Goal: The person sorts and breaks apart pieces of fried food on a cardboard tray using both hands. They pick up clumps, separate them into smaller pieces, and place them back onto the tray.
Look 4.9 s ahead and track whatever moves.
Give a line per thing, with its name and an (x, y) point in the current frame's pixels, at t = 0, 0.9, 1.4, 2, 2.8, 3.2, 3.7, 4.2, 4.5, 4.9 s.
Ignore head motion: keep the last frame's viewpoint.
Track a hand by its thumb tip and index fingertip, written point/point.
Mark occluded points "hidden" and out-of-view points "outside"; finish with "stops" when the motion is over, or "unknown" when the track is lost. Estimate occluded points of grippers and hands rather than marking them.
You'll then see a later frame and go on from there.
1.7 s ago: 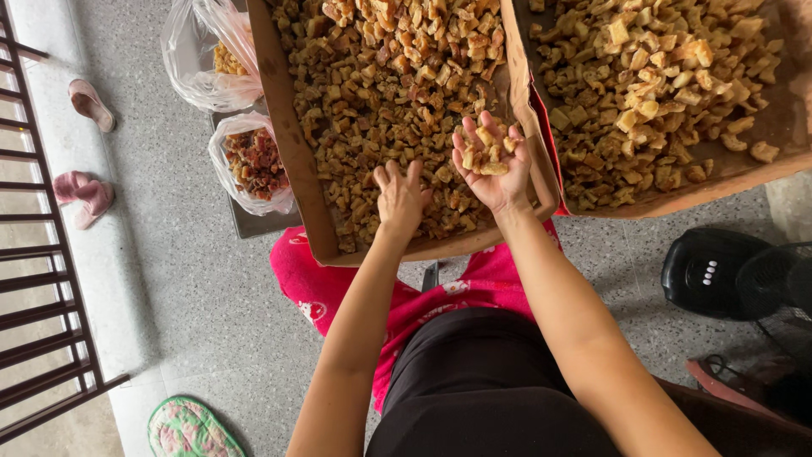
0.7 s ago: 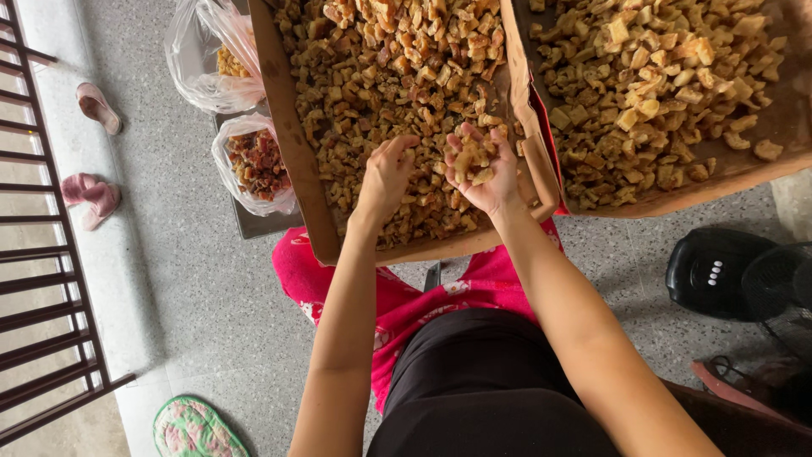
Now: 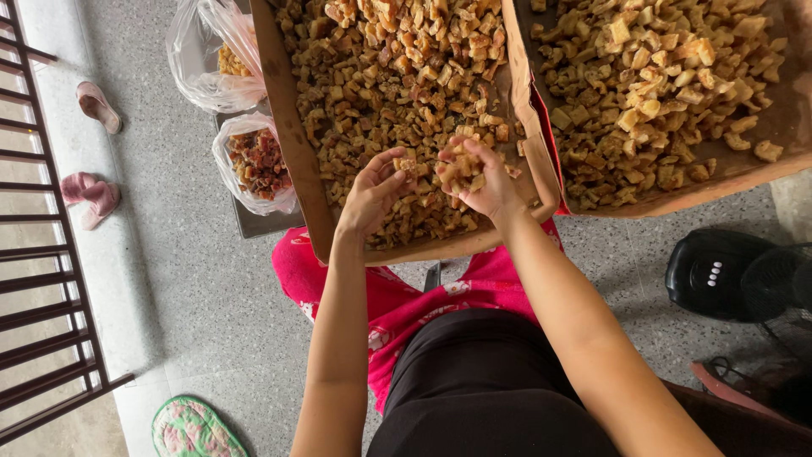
handful of fried food pieces: (461, 166) (458, 176) (458, 176) (473, 162) (678, 10) hidden hidden hidden hidden hidden
left hand: (400, 169)/(403, 149) (420, 144)/(429, 137) (427, 152)/(440, 143) (456, 148)/(467, 126) (404, 196)/(375, 171) (418, 204)/(396, 174) (439, 182)/(453, 153) (434, 134)/(448, 123) (437, 163)/(437, 153) (433, 170)/(435, 162)
right hand: (465, 141)/(450, 144) (462, 148)/(450, 155) (464, 156)/(454, 152) (494, 133)/(465, 134) outside (622, 41)/(633, 28) (478, 136)/(445, 142) (481, 137)/(445, 139) (476, 142)/(446, 130) (459, 149)/(436, 147)

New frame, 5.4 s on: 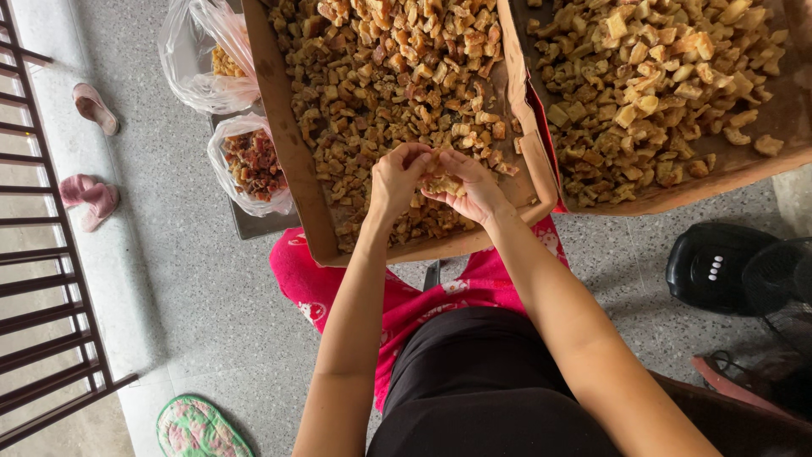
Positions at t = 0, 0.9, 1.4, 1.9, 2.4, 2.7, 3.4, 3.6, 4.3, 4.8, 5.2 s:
handful of fried food pieces: (440, 182) (459, 171) (441, 183) (474, 154) (480, 148) (471, 160) (498, 145) (490, 148) (473, 158) (464, 159) (463, 159)
left hand: (426, 156)/(427, 150) (447, 176)/(449, 160) (429, 164)/(427, 164) (425, 163)/(429, 141) (422, 182)/(426, 166) (451, 165)/(456, 138) (474, 217)/(476, 173) (425, 204)/(426, 172) (449, 145)/(449, 135) (429, 139)/(442, 118) (428, 146)/(434, 131)
right hand: (448, 153)/(436, 161) (461, 144)/(449, 141) (444, 158)/(435, 157) (492, 126)/(472, 133) (504, 125)/(482, 113) (496, 129)/(461, 122) (524, 128)/(506, 112) (516, 129)/(494, 115) (496, 128)/(463, 124) stops

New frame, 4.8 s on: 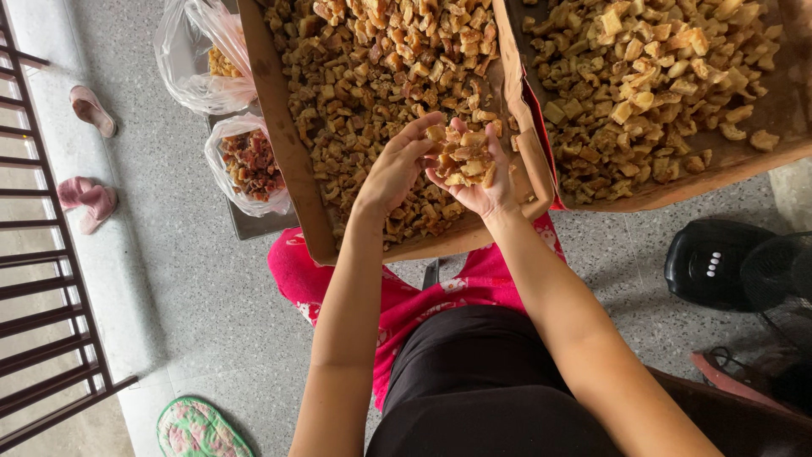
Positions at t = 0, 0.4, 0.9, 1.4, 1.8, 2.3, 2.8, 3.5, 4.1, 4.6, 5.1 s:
handful of fried food pieces: (463, 156) (462, 157) (463, 157) (466, 155) (465, 159) (462, 160) (468, 161) (459, 165) (461, 165) (466, 158) (622, 15)
left hand: (428, 136)/(441, 115) (427, 144)/(433, 129) (420, 139)/(425, 124) (435, 137)/(439, 125) (444, 154)/(449, 132) (432, 140)/(435, 132) (454, 161)/(462, 140) (447, 168)/(442, 154) (446, 143)/(442, 124) (406, 163)/(404, 140) (427, 210)/(400, 176)
right hand: (493, 125)/(456, 123) (494, 125)/(457, 123) (494, 126)/(457, 123) (498, 125)/(459, 118) (491, 127)/(453, 122) (488, 128)/(449, 123) (490, 130)/(451, 127) (475, 135)/(447, 137) (477, 137)/(450, 146) (498, 127)/(462, 130) outside

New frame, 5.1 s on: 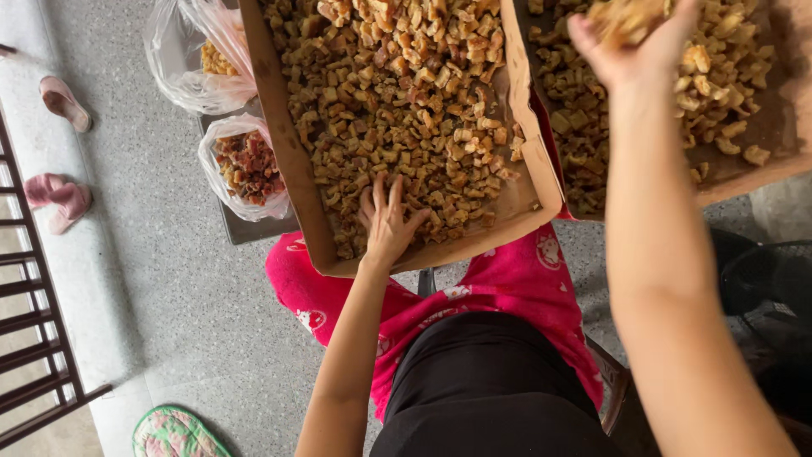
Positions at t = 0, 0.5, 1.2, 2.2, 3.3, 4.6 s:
left hand: (428, 211)/(401, 176) (354, 143)/(320, 124) (400, 203)/(394, 179) (458, 174)/(458, 157) (424, 164)/(427, 149) (451, 138)/(462, 125)
right hand: outside (491, 99)/(488, 101) (493, 133)/(487, 133) (500, 122)/(451, 123) (487, 130)/(454, 125) (510, 129)/(458, 126)

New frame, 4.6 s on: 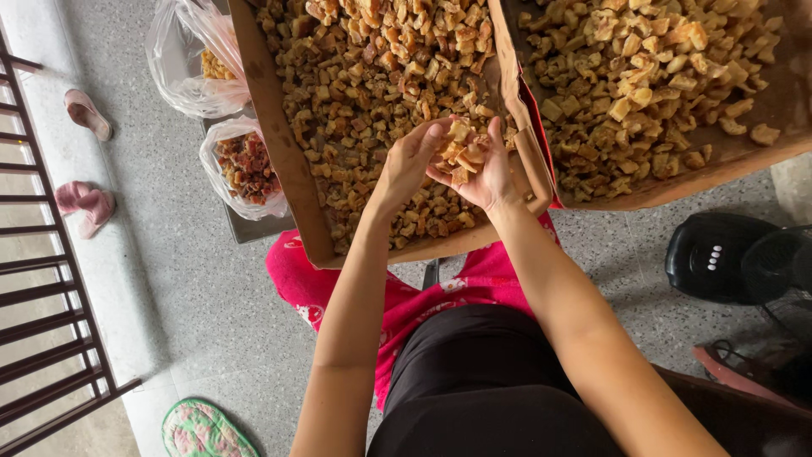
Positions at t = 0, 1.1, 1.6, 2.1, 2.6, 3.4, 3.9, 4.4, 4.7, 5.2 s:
handful of fried food pieces: (462, 151) (460, 163) (476, 141) (498, 137) (483, 138) (471, 152) (465, 149) stops
left hand: (439, 129)/(450, 116) (444, 137)/(447, 132) (428, 129)/(427, 111) (465, 176)/(467, 141) (460, 186)/(461, 161) (450, 159)/(464, 126) (435, 137)/(435, 110) (465, 177)/(464, 162) (433, 162)/(448, 159) (432, 157)/(437, 143)
right hand: (501, 118)/(449, 118) (464, 131)/(449, 136) (492, 115)/(480, 111) (522, 111)/(511, 103) (510, 114)/(491, 104) (501, 116)/(460, 113) (492, 116)/(454, 112) stops

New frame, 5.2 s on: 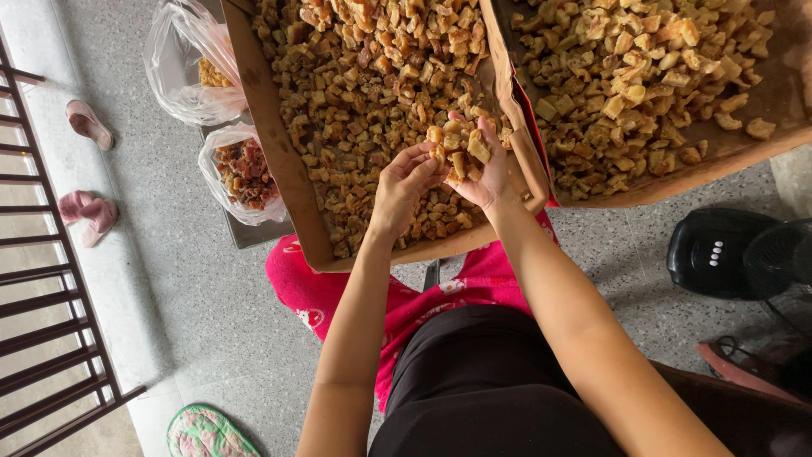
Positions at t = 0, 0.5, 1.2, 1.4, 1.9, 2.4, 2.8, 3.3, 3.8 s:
handful of fried food pieces: (458, 147) (455, 149) (456, 147) (461, 151) (460, 152) (464, 163) (468, 139) (467, 145) (579, 26)
left hand: (428, 158)/(433, 144) (411, 155)/(431, 148) (396, 129)/(400, 115) (452, 142)/(453, 124) (437, 136)/(458, 132) (461, 147)/(466, 129) (447, 117)/(454, 106) (385, 158)/(383, 144) (381, 199)/(353, 176)
right hand: (486, 119)/(453, 114) (485, 117)/(451, 115) (483, 118)/(450, 116) (483, 120)/(446, 118) (486, 120)/(446, 121) (476, 124)/(448, 132) (491, 126)/(456, 126) (486, 123)/(468, 114) outside

